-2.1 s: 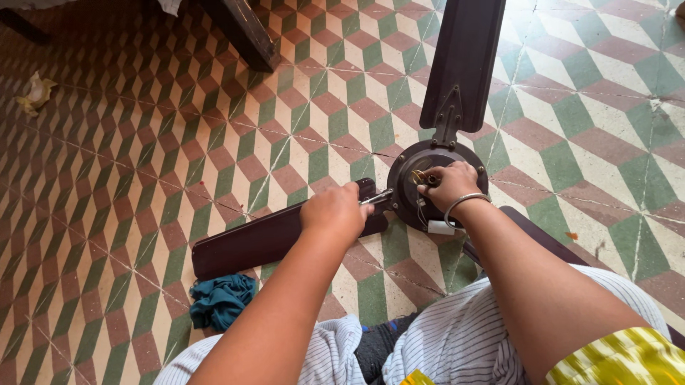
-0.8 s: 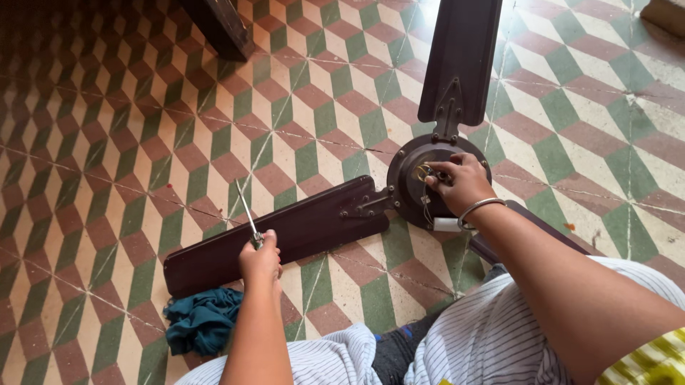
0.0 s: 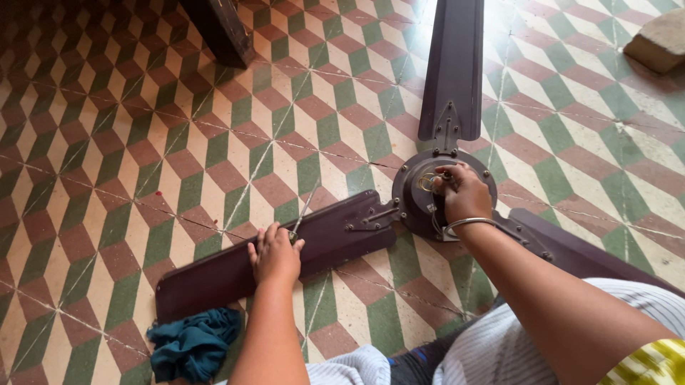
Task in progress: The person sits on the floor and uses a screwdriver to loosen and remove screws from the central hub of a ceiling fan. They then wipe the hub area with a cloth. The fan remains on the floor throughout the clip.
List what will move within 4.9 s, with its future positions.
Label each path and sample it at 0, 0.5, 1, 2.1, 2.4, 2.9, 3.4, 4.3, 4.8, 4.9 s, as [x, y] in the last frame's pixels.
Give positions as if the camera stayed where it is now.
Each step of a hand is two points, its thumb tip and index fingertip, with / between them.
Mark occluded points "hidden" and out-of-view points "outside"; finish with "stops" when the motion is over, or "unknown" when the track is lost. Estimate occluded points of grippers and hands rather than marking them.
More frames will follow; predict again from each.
dark brown three-blade ceiling fan: [443, 195] [425, 174] [400, 151] [386, 146] [382, 134] [378, 128] [379, 123] [442, 116] [465, 137] [468, 137]
green-handled screwdriver: [299, 222] [292, 217] [286, 217] [271, 234] [271, 219] [264, 191] [308, 187] [400, 155] [408, 195] [432, 204]
left hand: [301, 242]/[287, 232] [298, 237]/[282, 234] [295, 238]/[278, 235] [280, 258]/[262, 254] [283, 243]/[272, 246] [271, 217]/[256, 217] [314, 219]/[299, 217] [407, 195]/[399, 193] [433, 239]/[425, 237] [466, 242]/[456, 237]
right hand: [437, 179]/[440, 168] [417, 148]/[422, 144] [387, 127]/[390, 122] [452, 141]/[451, 149] [441, 127]/[439, 128] [429, 119]/[432, 128] [381, 178]/[386, 176] [473, 196]/[473, 195] [512, 228]/[503, 225] [534, 228]/[526, 221]

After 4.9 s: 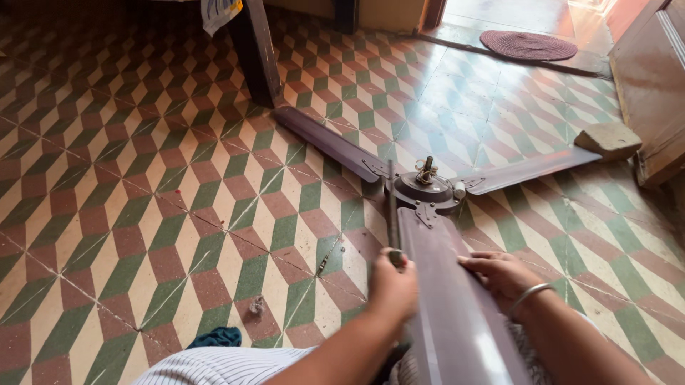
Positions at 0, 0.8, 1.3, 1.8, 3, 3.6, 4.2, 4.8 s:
dark brown three-blade ceiling fan: [423, 188] [433, 198] [425, 200] [377, 217] [365, 229] [364, 229] [382, 231] [389, 237]
green-handled screwdriver: [393, 230] [295, 209] [258, 213] [190, 267] [205, 268] [204, 286] [233, 251] [245, 243]
left hand: [414, 260]/[407, 257] [309, 222]/[304, 223] [284, 223]/[278, 225] [227, 271]/[222, 277] [234, 271]/[224, 278] [233, 285]/[223, 290] [258, 260]/[249, 262] [264, 255]/[255, 258]
right hand: [465, 262]/[463, 260] [575, 269]/[571, 265] [571, 269]/[562, 259] [483, 275]/[484, 260] [373, 217]/[378, 213] [367, 223]/[377, 222] [388, 221]/[398, 222] [385, 241]/[400, 222]

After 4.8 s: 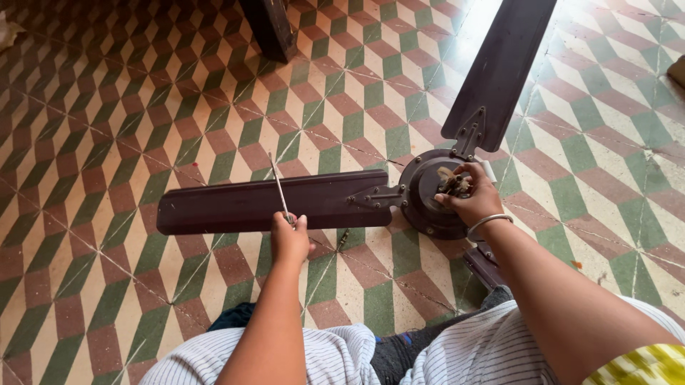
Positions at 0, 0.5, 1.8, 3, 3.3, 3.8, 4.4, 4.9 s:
green-handled screwdriver: [284, 203] [330, 218] [404, 203] hidden hidden hidden hidden hidden
left hand: [303, 216]/[295, 218] [329, 231]/[318, 218] [383, 204]/[383, 202] [400, 206]/[400, 206] [398, 209]/[398, 213] [399, 211]/[396, 217] [413, 211]/[409, 215] [428, 205]/[426, 205]
right hand: [437, 198]/[457, 175] [435, 189]/[451, 180] [433, 190]/[445, 180] stops

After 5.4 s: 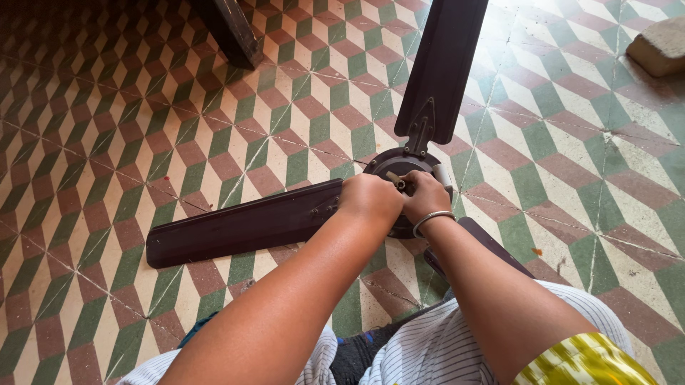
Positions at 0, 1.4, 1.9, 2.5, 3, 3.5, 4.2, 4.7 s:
green-handled screwdriver: hidden [351, 211] [344, 212] [336, 213] [336, 202] [348, 199] [347, 198] [339, 198]
left hand: [371, 215]/[373, 213] [323, 220]/[326, 219] [332, 225]/[332, 231] [328, 223]/[318, 221] [326, 212]/[316, 196] [322, 207]/[324, 202] [322, 195]/[320, 190] [372, 203]/[357, 204]

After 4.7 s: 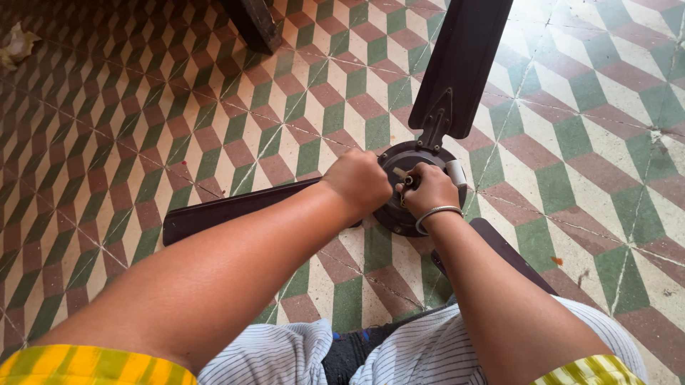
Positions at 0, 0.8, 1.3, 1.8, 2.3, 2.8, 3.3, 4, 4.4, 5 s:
green-handled screwdriver: [346, 186] [332, 186] [345, 191] [358, 189] [362, 189] [365, 187] hidden hidden hidden [332, 192]
left hand: [379, 193]/[364, 193] [307, 199]/[307, 193] [321, 197]/[321, 195] [331, 194]/[332, 189] [336, 200]/[339, 197] [335, 208]/[340, 204] [335, 214]/[342, 210] [334, 214]/[340, 212] [385, 204]/[381, 205] [330, 202]/[314, 199]

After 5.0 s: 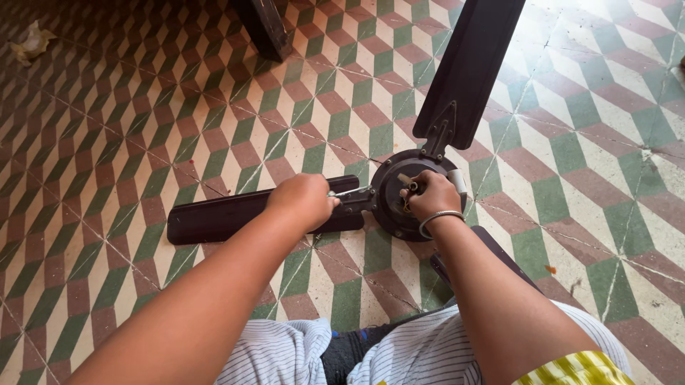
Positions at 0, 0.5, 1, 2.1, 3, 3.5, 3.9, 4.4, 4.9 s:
green-handled screwdriver: [338, 194] [355, 191] [360, 192] [389, 232] hidden hidden hidden [357, 197] [364, 208]
left hand: [336, 203]/[320, 199] [341, 200]/[334, 194] [337, 202]/[339, 198] [357, 251]/[359, 247] [376, 257]/[377, 257] [379, 256]/[378, 259] [371, 256]/[371, 260] [353, 202]/[337, 204] [362, 217]/[343, 214]
right hand: [402, 192]/[415, 181] [402, 191]/[415, 181] [401, 190]/[416, 180] [399, 185]/[417, 178] [398, 189]/[415, 180] [396, 189]/[416, 181] [404, 195]/[420, 187] [405, 194]/[421, 186] [416, 199]/[424, 178]

